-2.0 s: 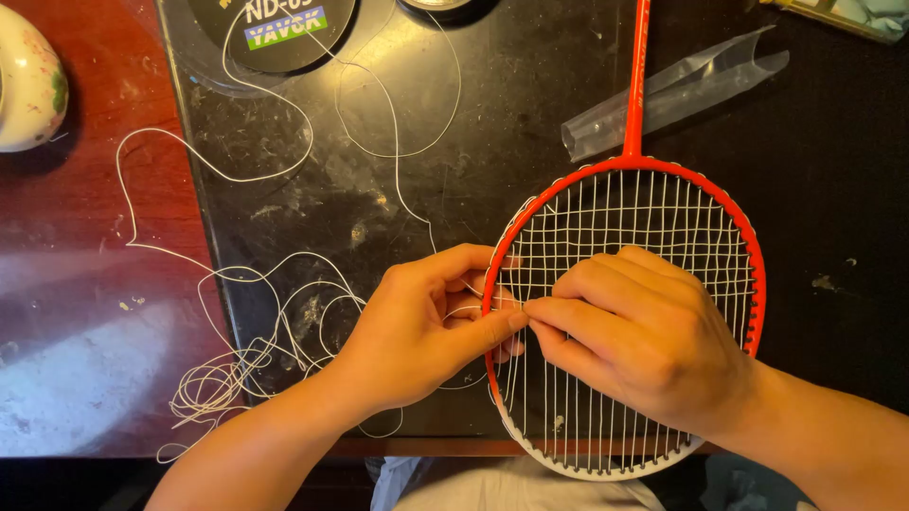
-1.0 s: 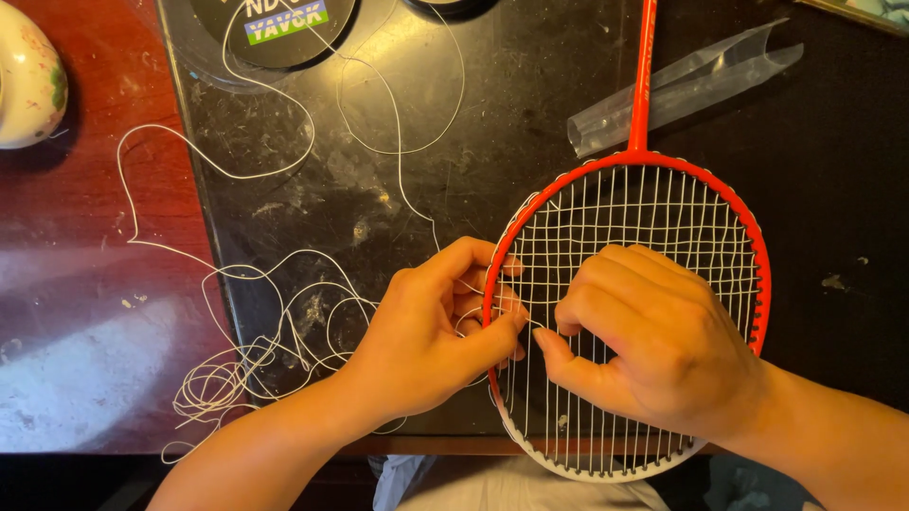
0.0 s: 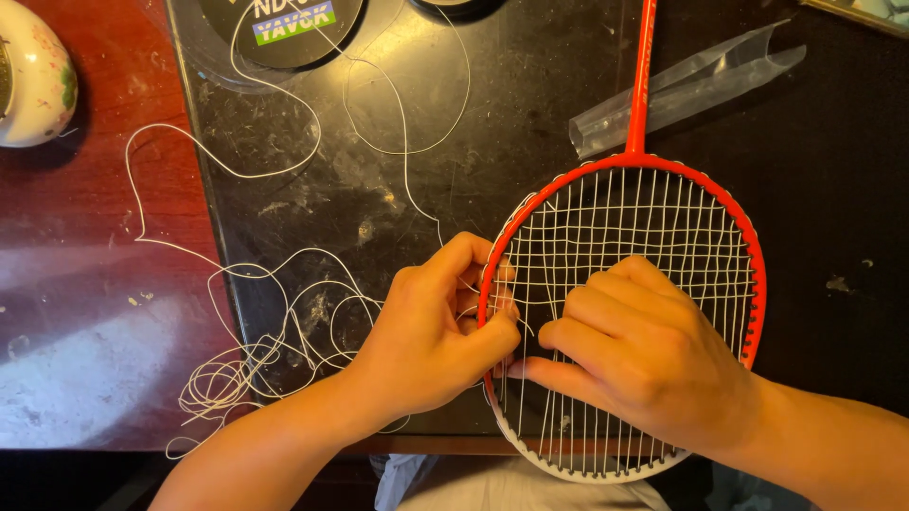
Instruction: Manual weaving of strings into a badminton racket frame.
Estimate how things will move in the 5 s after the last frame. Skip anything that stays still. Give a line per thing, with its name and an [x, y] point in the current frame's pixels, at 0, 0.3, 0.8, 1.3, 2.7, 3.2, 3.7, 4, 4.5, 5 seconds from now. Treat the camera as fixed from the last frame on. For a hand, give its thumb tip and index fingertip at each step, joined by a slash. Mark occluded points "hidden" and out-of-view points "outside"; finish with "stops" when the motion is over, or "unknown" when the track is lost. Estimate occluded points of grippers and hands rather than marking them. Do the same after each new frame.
white racket string: [281, 321] [283, 320] [284, 321] [286, 323] [292, 321] stops
left hand: [505, 315]/[505, 283] [516, 314]/[511, 281] [528, 335]/[510, 286] [534, 329]/[498, 286] [534, 326]/[506, 281] [543, 331]/[510, 286] [542, 331]/[514, 285] [541, 331]/[514, 277] [530, 323]/[515, 252] [531, 317]/[515, 250]
right hand: [528, 384]/[552, 344] [530, 372]/[548, 329] [567, 354]/[576, 342] [564, 352]/[570, 328] [564, 227]/[580, 193] [564, 209]/[581, 206] [567, 216]/[581, 210] [568, 215]/[580, 206] [574, 258]/[587, 237] [575, 317]/[588, 264]

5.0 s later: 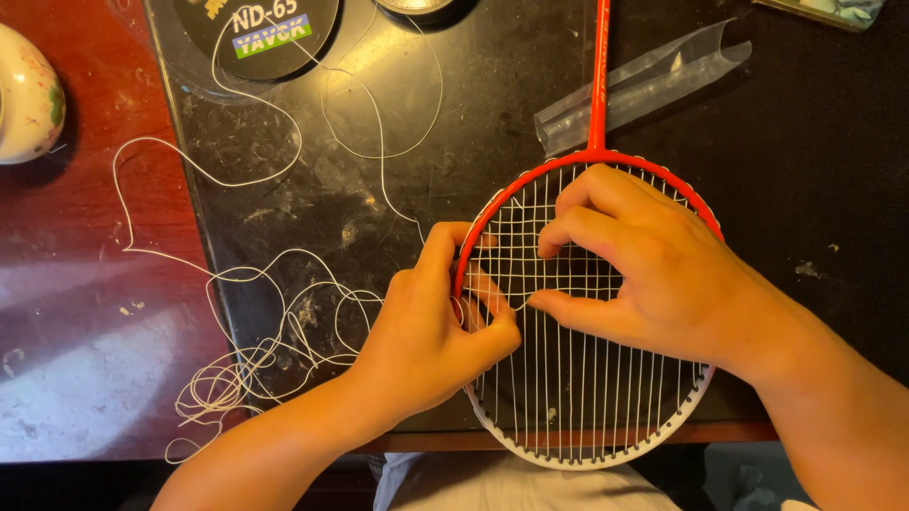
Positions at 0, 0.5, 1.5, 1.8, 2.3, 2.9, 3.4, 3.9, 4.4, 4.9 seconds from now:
red and white badminton racket: [591, 287] [591, 286] [595, 290] [601, 287] [608, 291] [606, 290] [609, 286] [611, 280] [597, 280] [597, 280]
white racket string: [277, 322] [278, 320] [263, 325] [263, 321] [274, 331] [289, 318] [286, 321] [299, 311] stops
left hand: [503, 309]/[487, 246] [511, 318]/[496, 241] [481, 319]/[479, 243] [473, 314]/[469, 257] [538, 330]/[542, 306] [541, 331]/[538, 304] [534, 318]/[530, 302] [547, 339]/[554, 312] [536, 335]/[521, 320] [544, 339]/[520, 324]
right hand: [545, 307]/[554, 255] [543, 334]/[544, 302] [579, 334]/[600, 323] [581, 333]/[602, 323] [587, 326]/[605, 315] [572, 329]/[582, 315] [645, 191]/[682, 140] [642, 188]/[682, 151] [643, 195]/[677, 148] [638, 194]/[677, 148]

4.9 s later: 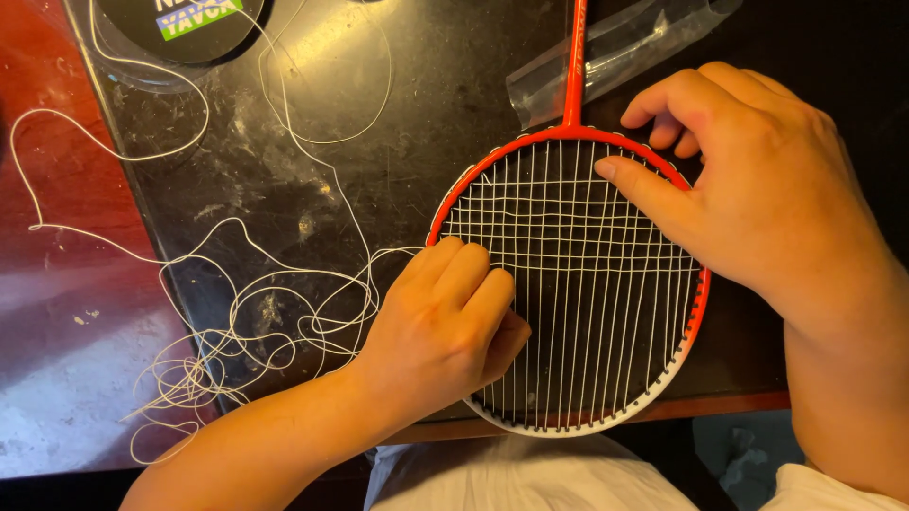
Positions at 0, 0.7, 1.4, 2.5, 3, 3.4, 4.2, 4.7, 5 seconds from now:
red and white badminton racket: [567, 263] [566, 266] [563, 269] [565, 271] [565, 271] [560, 271] [573, 279] [581, 274] [576, 270]
white racket string: [253, 312] [249, 312] [244, 320] [250, 323] [249, 321] [247, 322] [246, 334] [280, 328] [283, 319]
left hand: [515, 326]/[489, 312] [502, 317]/[495, 294] [505, 320]/[487, 305] [502, 313]/[478, 316] [503, 319]/[489, 307] [497, 323]/[479, 303] [519, 331]/[508, 319] [506, 333]/[492, 311] [509, 324]/[488, 315]
right hand: [606, 171]/[643, 120] [531, 322]/[529, 303] [536, 323]/[545, 303] [536, 311]/[541, 287] [538, 302]/[533, 273] [552, 312]/[522, 287] [556, 293]/[549, 261] [557, 289]/[553, 259] [559, 288]/[557, 260]

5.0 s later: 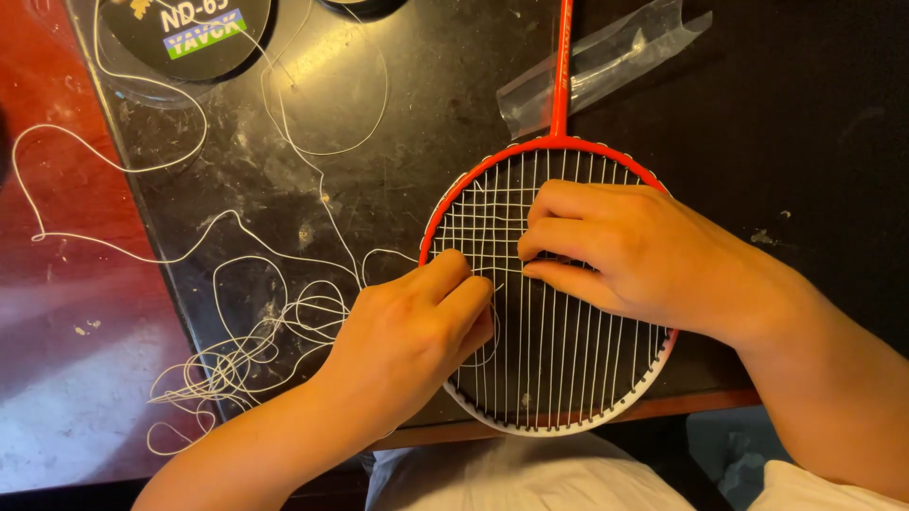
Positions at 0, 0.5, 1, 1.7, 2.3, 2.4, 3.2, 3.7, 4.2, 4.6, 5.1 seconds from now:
red and white badminton racket: [551, 265] [547, 264] [553, 274] [561, 278] [557, 277] [558, 277] [557, 286] [549, 283] [558, 290] [582, 310] [576, 303]
white racket string: [267, 318] [269, 318] [257, 329] [257, 329] [260, 329] [260, 329] [258, 336] [266, 336] [269, 341] [257, 358] [249, 341]
clear plastic sleeve: [602, 68] [602, 68] [602, 68] [602, 68] [602, 68] [602, 68] [602, 68] [602, 68] [602, 68] [624, 116] [630, 113]
left hand: [489, 320]/[468, 311] [495, 317]/[476, 310] [494, 306]/[476, 303] [486, 317]/[478, 301] [499, 306]/[481, 303] [499, 306]/[481, 303] [504, 313]/[481, 301] [515, 322]/[513, 297] [519, 303]/[509, 290] [505, 291]/[494, 285] [494, 332]/[492, 317]
right hand: [536, 283]/[533, 256] [531, 299]/[527, 275] [526, 318]/[526, 301] [525, 309]/[540, 305] [531, 316]/[531, 292] [532, 315]/[528, 291] [538, 316]/[546, 303] [563, 323]/[559, 306] [638, 216]/[668, 179] [802, 213]/[598, 139] [731, 201]/[599, 155]

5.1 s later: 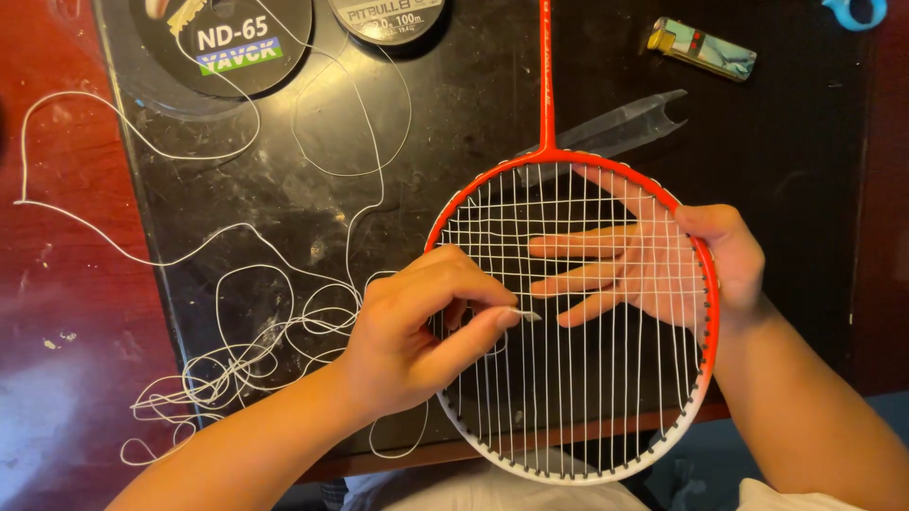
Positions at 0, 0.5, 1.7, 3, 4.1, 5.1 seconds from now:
red and white badminton racket: [568, 292] [567, 279] [566, 284] [561, 288] [552, 290] [544, 288]
white racket string: [267, 324] [288, 303] [283, 312] stops
clear plastic sleeve: [604, 136] [604, 136] [613, 152] [611, 206] [601, 199] [601, 199]
left hand: [503, 315]/[503, 300] [505, 321]/[515, 280] [487, 328]/[484, 302] [514, 318]/[500, 304] [496, 313]/[492, 300] [508, 347]/[510, 314]
right hand: [685, 207]/[575, 174] [670, 211]/[577, 168] [686, 239]/[573, 167] [670, 242]/[569, 171] [659, 253]/[563, 171] [641, 261]/[557, 174]

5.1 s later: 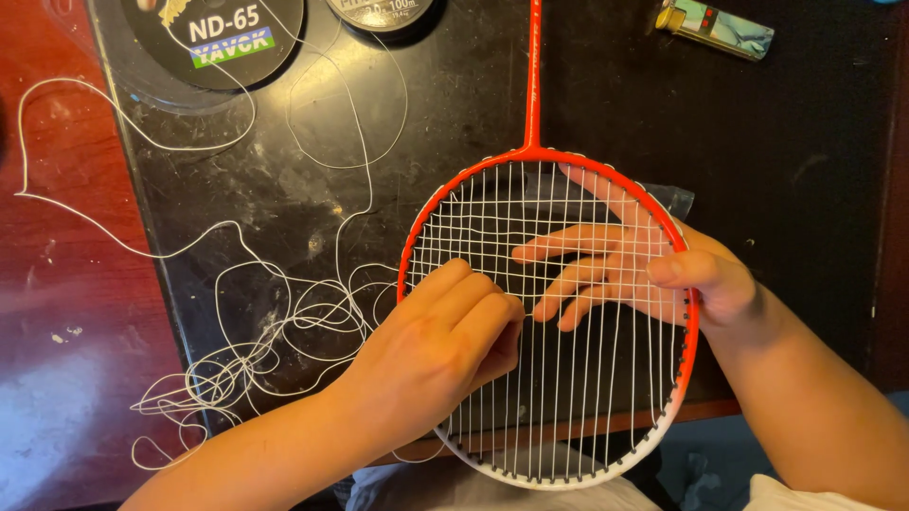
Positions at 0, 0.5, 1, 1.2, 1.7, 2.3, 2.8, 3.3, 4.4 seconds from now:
left hand: [509, 355]/[511, 322] [510, 352]/[514, 317] [505, 345]/[515, 313] [504, 349]/[512, 321] [511, 339]/[515, 315] [511, 346]/[508, 324] [516, 339]/[523, 309] [522, 340]/[525, 309] [519, 334]/[533, 310]
right hand: [652, 267]/[563, 171] [653, 268]/[561, 172] [649, 275]/[562, 172] [644, 292]/[564, 172] [642, 291]/[561, 175] [644, 291]/[560, 172] [646, 292]/[560, 174] [639, 292]/[558, 174] [634, 305]/[553, 181]

